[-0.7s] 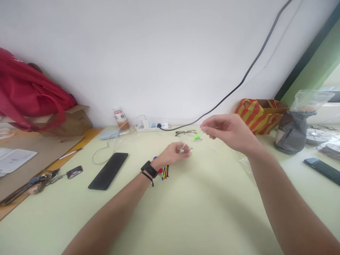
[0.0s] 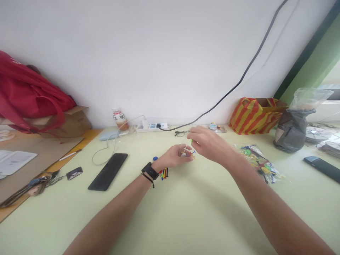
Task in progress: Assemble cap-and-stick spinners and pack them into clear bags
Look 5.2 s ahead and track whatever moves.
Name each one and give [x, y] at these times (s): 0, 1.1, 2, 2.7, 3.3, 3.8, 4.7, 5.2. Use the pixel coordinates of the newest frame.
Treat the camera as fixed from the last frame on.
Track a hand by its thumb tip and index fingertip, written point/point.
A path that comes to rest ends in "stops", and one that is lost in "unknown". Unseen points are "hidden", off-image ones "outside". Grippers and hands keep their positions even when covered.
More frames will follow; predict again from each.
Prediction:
small clear bag of spinners: [188, 149] [188, 149] [188, 184] [186, 195] [186, 191] [189, 196] [189, 192] [187, 191]
green assembled spinner: hidden [193, 152] [197, 183] [195, 198] [193, 194] [197, 197] [198, 196] [195, 195]
left hand: [194, 160]/[193, 154] [194, 161]/[193, 153] [198, 175]/[192, 175] [189, 182]/[185, 178] [187, 172]/[185, 173] [191, 175]/[191, 172] [185, 166]/[184, 168] [176, 164]/[179, 163]
right hand: [197, 140]/[192, 146] [195, 139]/[192, 141] [202, 159]/[203, 148] [192, 173]/[191, 177] [192, 179]/[192, 172] [187, 182]/[189, 175] [198, 165]/[198, 164] [202, 166]/[199, 166]

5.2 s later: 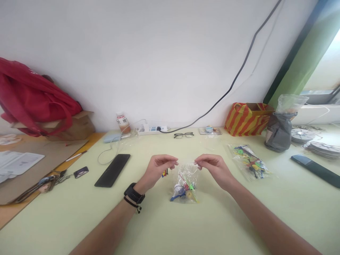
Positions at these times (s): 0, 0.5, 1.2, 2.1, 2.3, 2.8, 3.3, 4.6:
green assembled spinner: [192, 187] [189, 186] [191, 186] [191, 183] [191, 183] [190, 183] [190, 182] [189, 178]

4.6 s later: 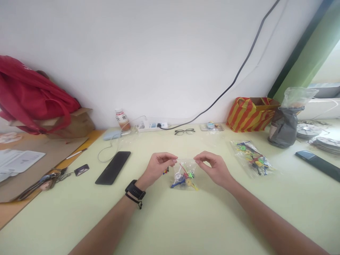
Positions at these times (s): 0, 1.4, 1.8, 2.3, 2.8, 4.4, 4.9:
small clear bag of spinners: [184, 176] [187, 182] [186, 186] [189, 193] [218, 154] [221, 148] [221, 148]
green assembled spinner: [191, 175] [194, 181] [194, 185] [196, 191] hidden hidden hidden
black cap: hidden hidden [154, 166] hidden hidden hidden [174, 171]
green cap: hidden hidden [156, 160] [156, 160] hidden [173, 166] [175, 161]
blue cap: hidden [157, 155] [157, 155] [157, 155] [157, 155] [157, 155] [178, 156]
left hand: [177, 161]/[178, 160] [184, 169]/[184, 167] [187, 172]/[188, 174] [186, 174]/[183, 177] [172, 153]/[171, 156] [169, 170]/[177, 156] [176, 165]/[178, 161]
right hand: [197, 161]/[195, 162] [193, 167]/[190, 165] [190, 173]/[191, 176] [193, 175]/[197, 183] [219, 153]/[219, 156] unknown

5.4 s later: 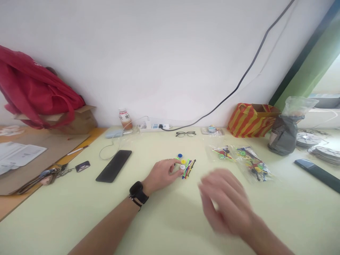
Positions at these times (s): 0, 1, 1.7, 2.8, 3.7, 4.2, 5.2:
white stick: [187, 168] hidden [185, 169] [182, 168] [190, 168] [186, 172] [188, 175]
left hand: [182, 169]/[182, 165] [183, 166]/[186, 165] [190, 172]/[190, 165] [188, 172]/[185, 168] [189, 169]/[188, 166] [185, 172]/[186, 167] [186, 173]/[187, 169]
right hand: [197, 189]/[190, 187] [195, 163]/[192, 164] [191, 169]/[188, 168] [190, 168]/[189, 167] [197, 163]/[195, 159] [194, 169]/[188, 165] [194, 170]/[191, 165]

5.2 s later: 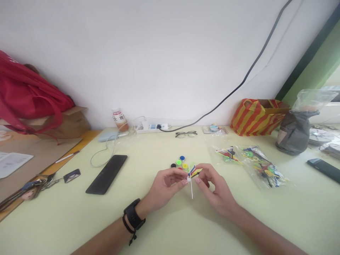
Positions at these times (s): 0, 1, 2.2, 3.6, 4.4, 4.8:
white cap: [189, 179] [191, 182] hidden [222, 174] stops
white stick: [191, 185] [193, 187] hidden [223, 174] stops
red cap: hidden hidden [180, 172] [185, 178] [191, 192] [190, 190]
bunch of colored sticks: [194, 171] [194, 171] [194, 171] [190, 175] [186, 173] [187, 174]
left hand: [188, 183]/[189, 177] [191, 187]/[191, 180] [179, 174]/[184, 171] [186, 181]/[189, 180] [192, 196]/[196, 196] [191, 194]/[193, 195]
right hand: [198, 179]/[194, 172] [192, 181]/[197, 191] [220, 171]/[224, 173] [196, 179]/[187, 175] [198, 180]/[185, 178] [199, 176]/[188, 173]

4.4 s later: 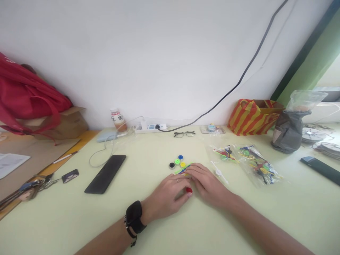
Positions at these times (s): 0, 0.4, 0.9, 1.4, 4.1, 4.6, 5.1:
red cap: [189, 190] [188, 189] [187, 187] [186, 187] hidden [186, 187] [183, 180]
red stick: hidden hidden [183, 172] hidden [199, 160] [199, 170] [182, 183]
left hand: [190, 194]/[193, 195] [189, 193]/[191, 194] [187, 189]/[189, 191] [187, 189]/[189, 191] [197, 227]/[201, 207] [186, 189]/[191, 189] [189, 187]/[189, 178]
right hand: [196, 179]/[183, 177] [196, 175]/[186, 172] [196, 174]/[186, 173] [196, 172]/[193, 174] [200, 166]/[199, 168] [196, 169]/[200, 172] [192, 177]/[190, 178]

